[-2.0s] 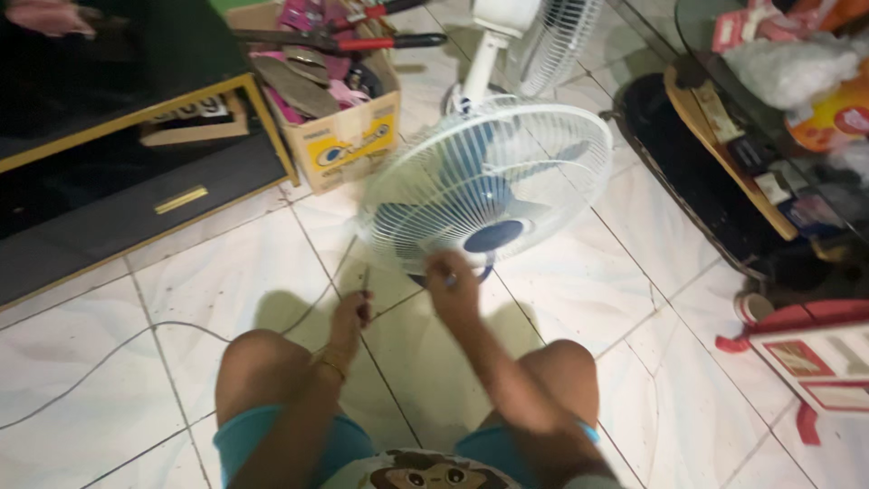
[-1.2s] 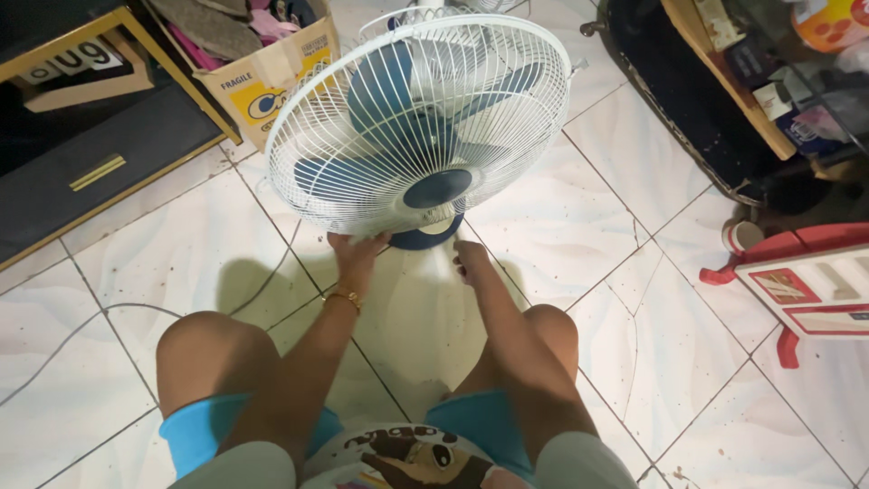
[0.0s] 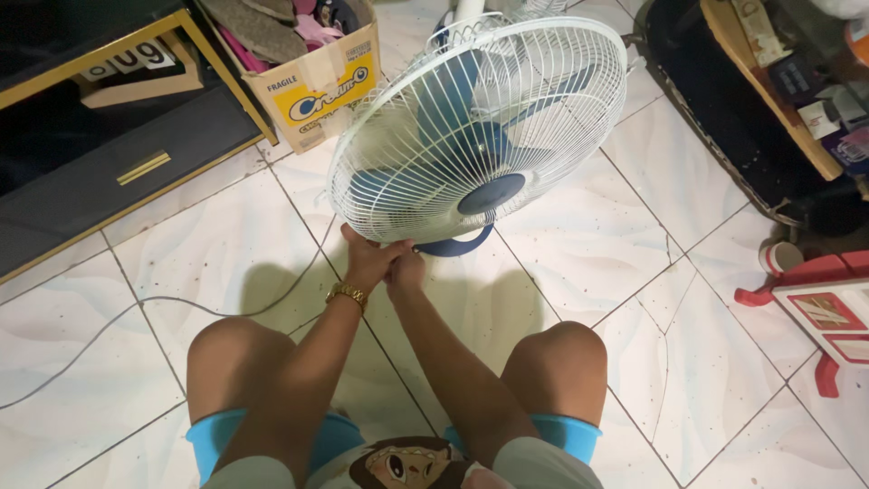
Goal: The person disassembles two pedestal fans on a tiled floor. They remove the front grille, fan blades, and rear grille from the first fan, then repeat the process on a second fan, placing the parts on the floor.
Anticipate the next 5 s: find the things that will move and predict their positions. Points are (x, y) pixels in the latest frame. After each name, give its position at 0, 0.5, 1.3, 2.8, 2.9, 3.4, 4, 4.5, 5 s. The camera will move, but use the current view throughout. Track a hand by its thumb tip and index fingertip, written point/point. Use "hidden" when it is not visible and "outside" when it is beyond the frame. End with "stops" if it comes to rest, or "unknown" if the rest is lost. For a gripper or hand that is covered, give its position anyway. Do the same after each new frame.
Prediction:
black screwdriver: (403, 261) (415, 256) hidden hidden hidden (465, 253) (565, 193) (595, 151) (598, 153)
white front grille with blue badge: (485, 159) (486, 161) (487, 146) (488, 145) (502, 141) (488, 152) (501, 142) (483, 143) (483, 143)
left hand: (410, 244)/(383, 215) (411, 237)/(387, 209) (397, 233)/(356, 202) (388, 236)/(356, 209) (397, 243)/(372, 214) (399, 237)/(371, 218) (403, 232)/(373, 215) (409, 231)/(364, 213) (408, 234)/(364, 216)
right hand: (406, 241)/(395, 244) (423, 244)/(415, 247) (446, 231)/(444, 216) (409, 243)/(407, 232) (383, 253)/(378, 242) (479, 223)/(475, 221) (587, 162)/(581, 170) (602, 134)/(600, 134) (599, 140)/(597, 133)

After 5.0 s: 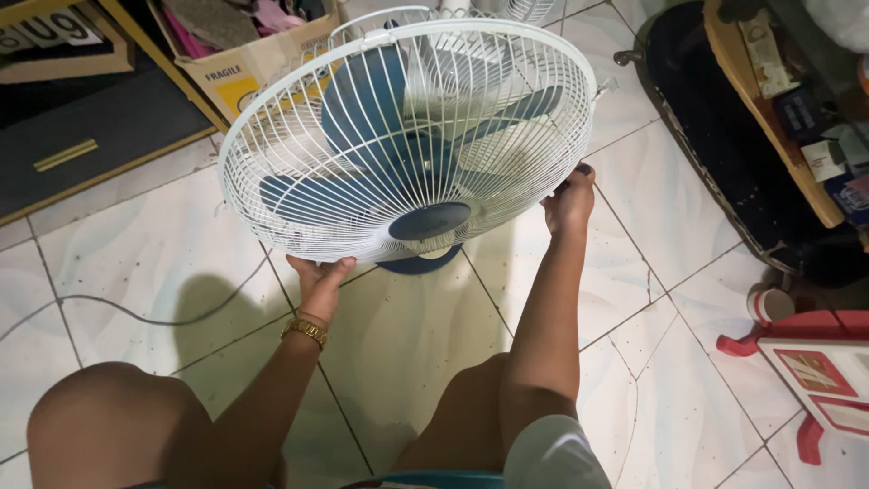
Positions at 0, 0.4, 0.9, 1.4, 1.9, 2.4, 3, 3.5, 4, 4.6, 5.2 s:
black screwdriver: (568, 182) (563, 191) (562, 195) (560, 200) (559, 202) (579, 240) (649, 326) (672, 345) (582, 298) (451, 295) (458, 285)
white front grille with blue badge: (418, 174) (424, 177) (422, 180) (420, 171) (422, 176) (472, 208) (510, 325) (565, 278) (553, 271) stops
blue fan blade: (417, 163) (417, 163) (417, 163) (417, 163) (417, 163) (417, 163) (417, 163) (417, 163) (417, 163) (417, 163) (445, 181)
left hand: (350, 258)/(304, 234) (349, 259)/(305, 235) (347, 264)/(305, 238) (348, 262)/(306, 234) (350, 269)/(309, 247) (379, 299)/(343, 268) (409, 291)/(415, 283) (447, 272)/(457, 277) (418, 258)/(425, 259) (404, 256)/(414, 257) (398, 209)/(390, 209)
right hand: (569, 169)/(568, 160) (559, 177)/(569, 172) (530, 199)/(524, 186) (571, 164)/(556, 176) (568, 168)/(563, 175) (614, 197)/(585, 192) (643, 316)/(624, 310) (668, 325)/(670, 326) (573, 298)/(580, 294) (451, 301)/(451, 291) (444, 196)/(452, 206)

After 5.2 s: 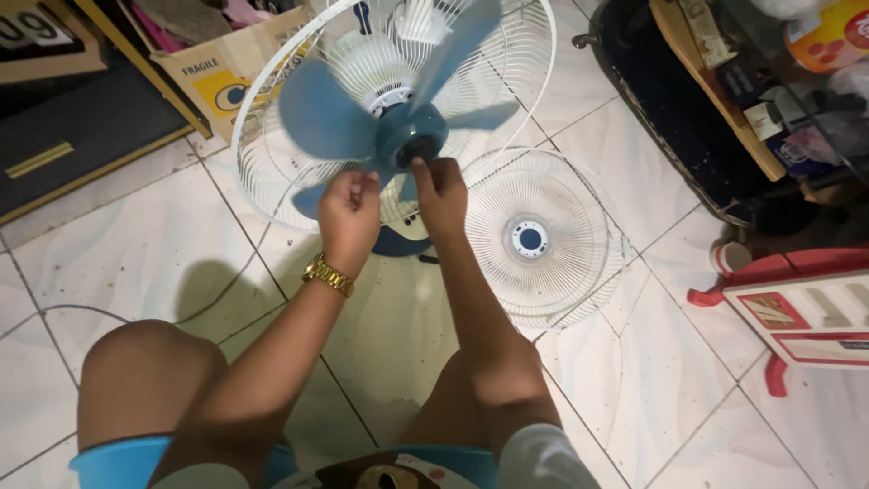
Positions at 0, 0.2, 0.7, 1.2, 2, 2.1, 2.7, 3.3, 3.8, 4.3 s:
blue fan blade: (410, 133) (415, 127) (430, 125) (428, 127) (414, 142) (410, 144) (414, 162) (417, 139) (471, 141) (469, 143)
black blade cap nut: (418, 151) (419, 143) (420, 144) (416, 141) (408, 158) (408, 160) (434, 178) (422, 158) (448, 156) (448, 153)
left hand: (375, 178)/(367, 179) (367, 162)/(338, 148) (379, 136)/(366, 158) (373, 140)/(364, 163) (364, 153)/(361, 186) (366, 155)/(364, 186) (388, 183)/(393, 208) (395, 199)/(410, 196) (358, 130)/(358, 134) (353, 153)/(357, 157)
right hand: (419, 163)/(428, 173) (418, 147)/(423, 156) (403, 148)/(414, 166) (399, 146)/(421, 151) (406, 152)/(395, 181) (414, 152)/(394, 184) (426, 173)/(429, 194) (402, 168)/(422, 181) (422, 165)/(444, 165) (429, 150)/(441, 165)

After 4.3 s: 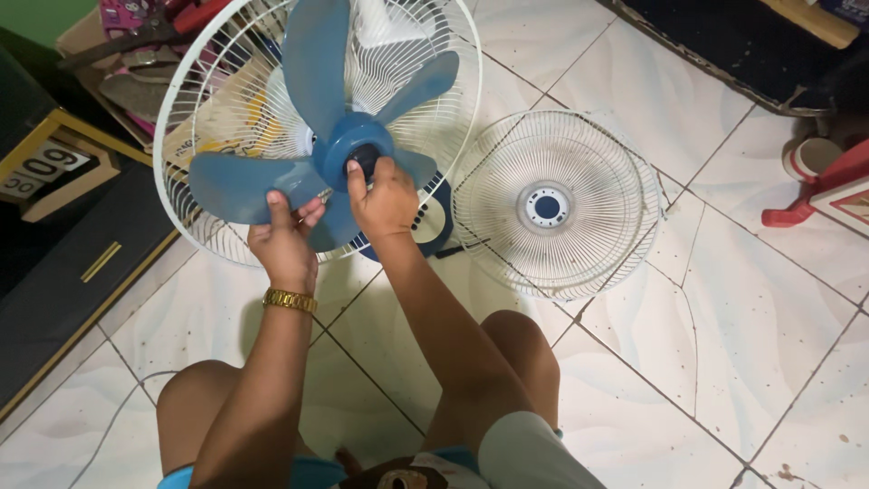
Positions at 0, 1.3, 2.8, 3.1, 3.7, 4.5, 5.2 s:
blue fan blade: (353, 151) (272, 220) (251, 201) (243, 210) (245, 202) (244, 202) (238, 200)
black blade cap nut: (363, 162) (357, 189) (346, 181) (327, 190) (317, 191) stops
left hand: (272, 192)/(284, 192) (282, 255)/(298, 246) (270, 242)/(290, 241) (261, 241)/(281, 238) (268, 237)/(291, 237) (266, 235)/(296, 247) (265, 235)/(290, 239)
right hand: (351, 163)/(373, 173) (388, 192)/(375, 222) (355, 200)/(360, 219) (353, 195)/(363, 170) (322, 197)/(338, 179) (318, 207)/(329, 188) (299, 214)/(325, 169)

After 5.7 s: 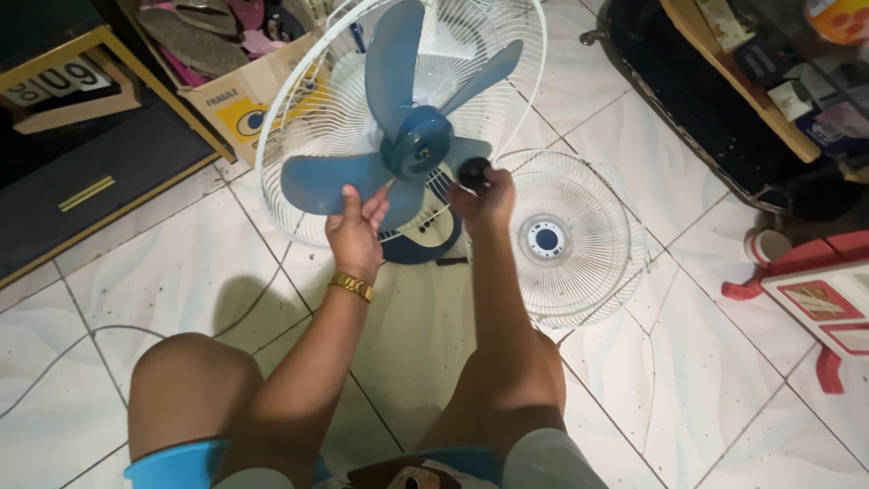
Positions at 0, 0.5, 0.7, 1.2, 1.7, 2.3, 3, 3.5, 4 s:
blue fan blade: (415, 143) (408, 134) (409, 139) (420, 159) (532, 217) (570, 231) (533, 257) stops
black blade cap nut: (474, 174) (454, 156) (445, 151) (459, 165) (552, 261) (550, 264) hidden hidden (455, 291)
white rear fan grille: (401, 109) (401, 109) (401, 109) (401, 109) (401, 109) (401, 109) (401, 109) (403, 140) (408, 149)
white grille lock ring: hidden hidden hidden (403, 128) (403, 128) (403, 128) (403, 128) (412, 142) (414, 154)
left hand: (348, 188)/(362, 186) (338, 171)/(350, 175) (361, 176)/(368, 180) (386, 199)/(389, 193) (500, 230)/(499, 231) (466, 255)/(451, 232) (408, 230)/(402, 212) (317, 198)/(260, 145) (317, 213)/(267, 151)
right hand: (489, 172)/(474, 172) (434, 157)/(454, 137) (428, 155)/(447, 130) (429, 169)/(444, 156) (532, 254)/(537, 246) (546, 245)/(552, 247) (436, 132)/(435, 150) (415, 133)/(416, 149) (419, 140)/(416, 170)

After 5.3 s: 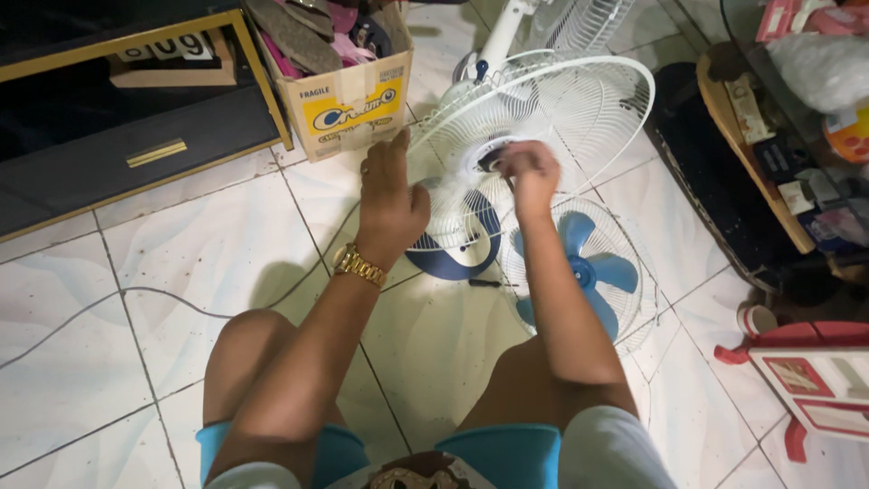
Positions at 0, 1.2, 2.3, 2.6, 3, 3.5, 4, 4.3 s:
white grille lock ring: (494, 156) (497, 157) (499, 160) (498, 156) (500, 157) (498, 159) (497, 164) (548, 152)
left hand: (414, 189)/(404, 134) (414, 189)/(407, 135) (420, 193)/(409, 142) (419, 191)/(411, 151) stops
right hand: (517, 159)/(512, 158) (527, 146)/(520, 157) (517, 149)/(497, 164) (516, 146)/(516, 150) (485, 165)/(501, 157) (537, 144)/(502, 165) (528, 153)/(502, 171) (559, 141)/(530, 157)

